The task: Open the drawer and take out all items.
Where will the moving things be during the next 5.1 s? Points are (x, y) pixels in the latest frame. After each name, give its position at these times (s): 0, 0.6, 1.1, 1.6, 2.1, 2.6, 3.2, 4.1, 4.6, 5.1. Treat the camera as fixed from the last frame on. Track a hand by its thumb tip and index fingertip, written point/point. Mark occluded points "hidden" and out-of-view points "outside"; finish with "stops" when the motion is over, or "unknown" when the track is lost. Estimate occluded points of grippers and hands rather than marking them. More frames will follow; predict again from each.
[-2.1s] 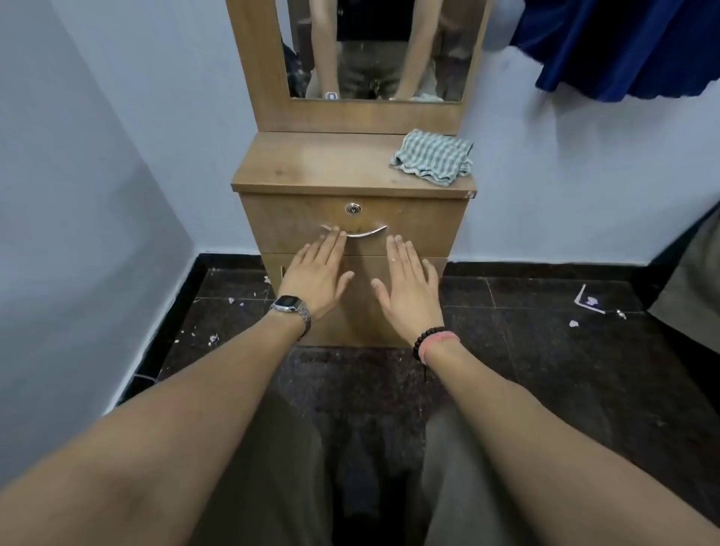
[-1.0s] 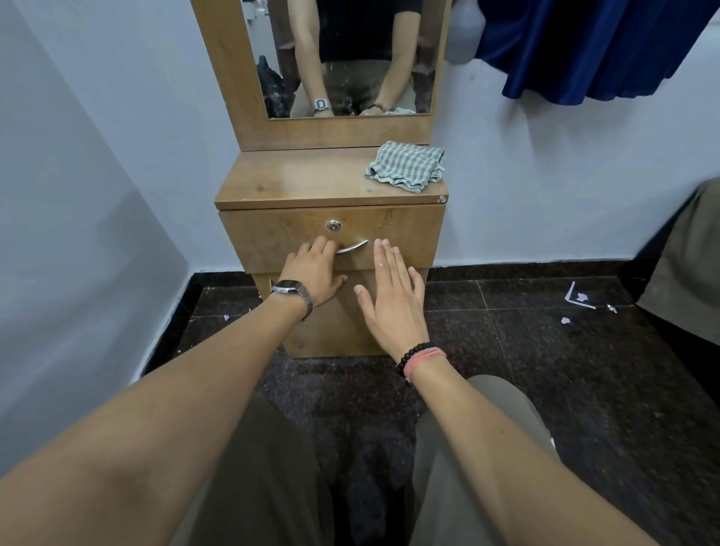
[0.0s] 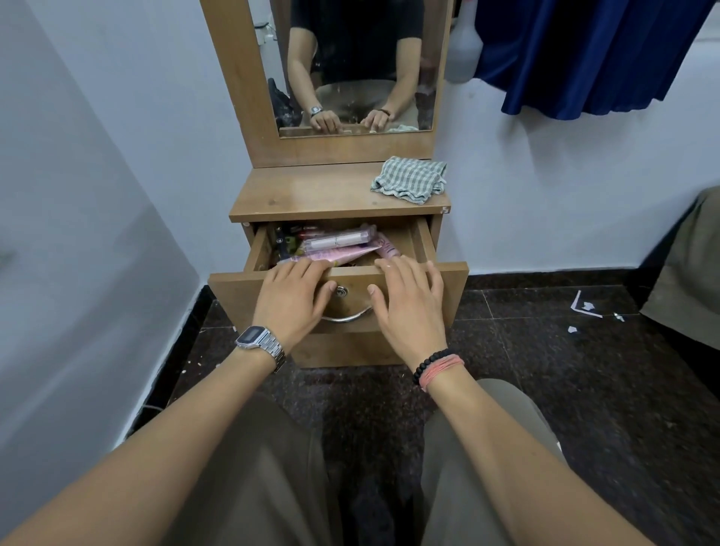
wooden drawer with metal handle: (340, 279) (337, 309) (339, 319) stops
clear flat plastic case: (338, 239) (338, 239) (338, 239) (356, 275) (359, 269) (322, 215) (290, 187) (286, 170) (282, 174) (282, 174)
pink Vaseline lotion tube: (335, 256) (335, 256) (335, 256) (335, 256) (335, 256) (335, 256) (335, 256) (335, 256) (335, 256) (343, 294)
left hand: (331, 281)/(323, 271) (331, 323)/(325, 308) (337, 334)/(327, 331) (372, 293)/(361, 256) (350, 269)/(348, 264) (307, 231)/(323, 203) (310, 209)/(303, 184) (305, 182)/(300, 165) (355, 296)/(364, 262) (349, 304)/(363, 275)
right hand: (376, 283)/(382, 264) (367, 313)/(370, 317) (356, 318)/(366, 339) stops

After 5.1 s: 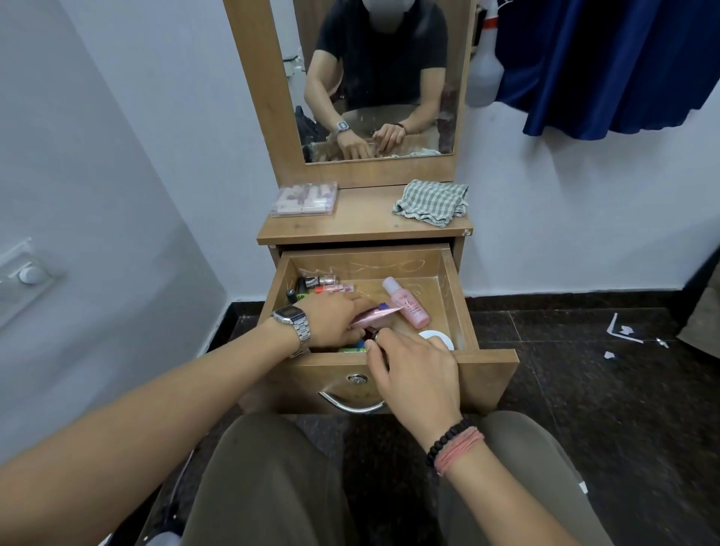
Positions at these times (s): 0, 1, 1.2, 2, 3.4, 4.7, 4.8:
pink Vaseline lotion tube: (362, 317) (307, 138) (297, 141) (289, 143) stops
small pink bottle with pale cap: (406, 304) (406, 304) (406, 304) (406, 304) (411, 314) (310, 222) (310, 223)
left hand: (369, 326)/(383, 297) (319, 134)/(303, 115) (303, 136)/(287, 113) (300, 160)/(272, 131) (401, 310)/(426, 294) (299, 232)/(304, 214) (298, 231)/(303, 216)

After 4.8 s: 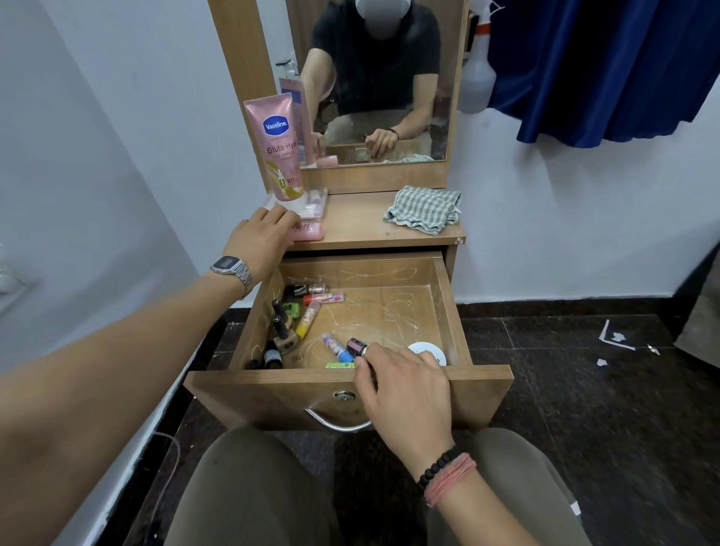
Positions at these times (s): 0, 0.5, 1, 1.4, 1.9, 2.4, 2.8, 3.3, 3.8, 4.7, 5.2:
small pink bottle with pale cap: (299, 231) (300, 223) (285, 225) stops
beige nail polish with black cap: (285, 335) (285, 335) (285, 335) (285, 335) (284, 329) (339, 194) (332, 188) (332, 191) (311, 191) stops
yellow nail polish with black cap: (280, 314) (280, 314) (280, 314) (280, 314) (280, 314) (280, 314) (280, 314) (280, 314) (280, 314) (303, 207) (319, 196)
left hand: (286, 239)/(291, 224) (284, 225)/(291, 216) (259, 318)/(253, 310) (252, 333)/(254, 312) (250, 324)/(250, 304) (253, 321)/(251, 298) (252, 320)/(251, 291) (256, 319)/(253, 296) stops
right hand: (364, 354)/(373, 376) (362, 355)/(373, 377) (361, 352)/(365, 359) (294, 331)/(287, 306) (281, 313)/(280, 312) (335, 169)/(334, 163) (327, 161)/(326, 157) (344, 162)/(330, 160) (285, 295)/(262, 294) (317, 183)/(312, 175) (331, 164)/(326, 164)

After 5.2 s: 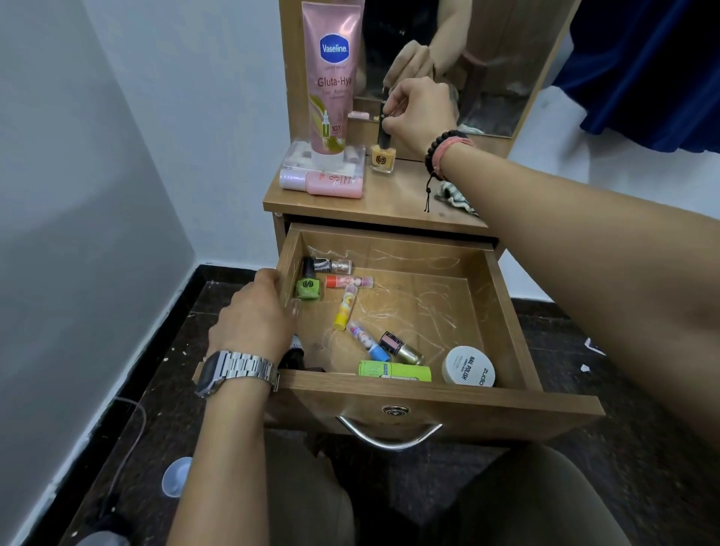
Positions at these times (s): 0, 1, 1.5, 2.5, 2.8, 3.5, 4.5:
green nail polish with black cap: (308, 285) (308, 289) (308, 292) (347, 212) (394, 162) (376, 171) (373, 168)
right hand: (393, 115)/(385, 114) (317, 277)/(310, 276) (304, 275)/(310, 266) (343, 186)/(358, 173) (388, 136)/(409, 118) (370, 137)/(385, 119) (359, 297)/(343, 297)

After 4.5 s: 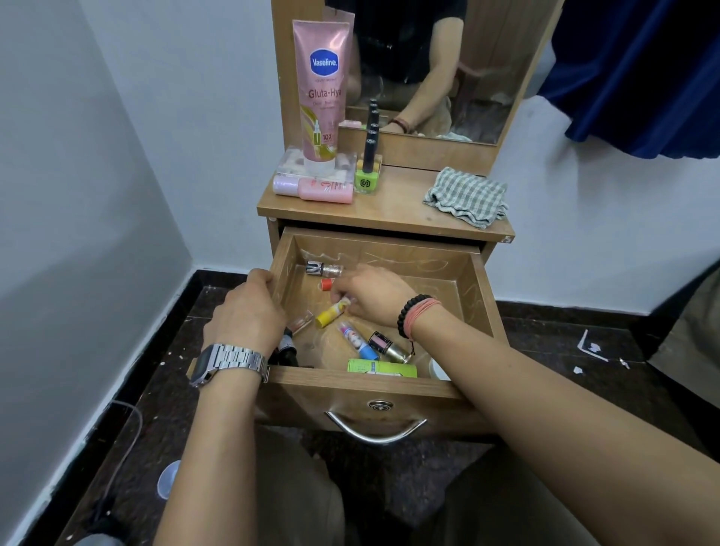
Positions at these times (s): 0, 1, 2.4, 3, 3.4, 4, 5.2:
yellow lip balm tube: (333, 312) (371, 173) (365, 179) stops
red lip balm tube: (332, 285) (332, 285) (343, 219) (346, 189) stops
small nude lip gloss with black cap: (299, 324) (299, 324) (299, 324) (299, 324) (299, 324) hidden (403, 146)
right hand: (349, 299)/(334, 298) (369, 163)/(379, 146) (351, 210)/(352, 208) (336, 166)/(348, 161) (339, 161)/(348, 153) (321, 309)/(298, 311) (412, 129)/(416, 114)

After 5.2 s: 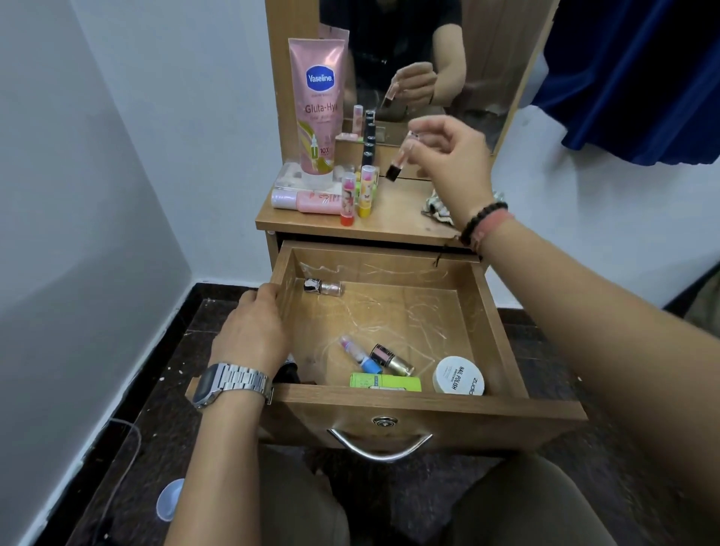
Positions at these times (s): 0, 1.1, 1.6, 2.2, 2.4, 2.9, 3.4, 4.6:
glitter nail polish with silver cap: (323, 287) (323, 287) (319, 284) (381, 205) (419, 173) (407, 173) (412, 169) (412, 169)
blue lip balm tube: (360, 355) (360, 355) (360, 355) (360, 355) (360, 355) (360, 355) (360, 355) (396, 320)
left hand: (270, 317)/(277, 280) (272, 314)/(274, 278) (277, 310)/(278, 280) (277, 314)/(276, 279) (275, 317)/(276, 279) (273, 311)/(275, 277) (272, 317)/(275, 277) (396, 323)/(390, 303)
right hand: (408, 142)/(412, 127) (416, 124)/(402, 104) (333, 281)/(323, 272) (372, 215)/(381, 189) (409, 185)/(424, 163) (405, 183)/(415, 157) (390, 202)/(382, 186) (406, 324)/(410, 305)

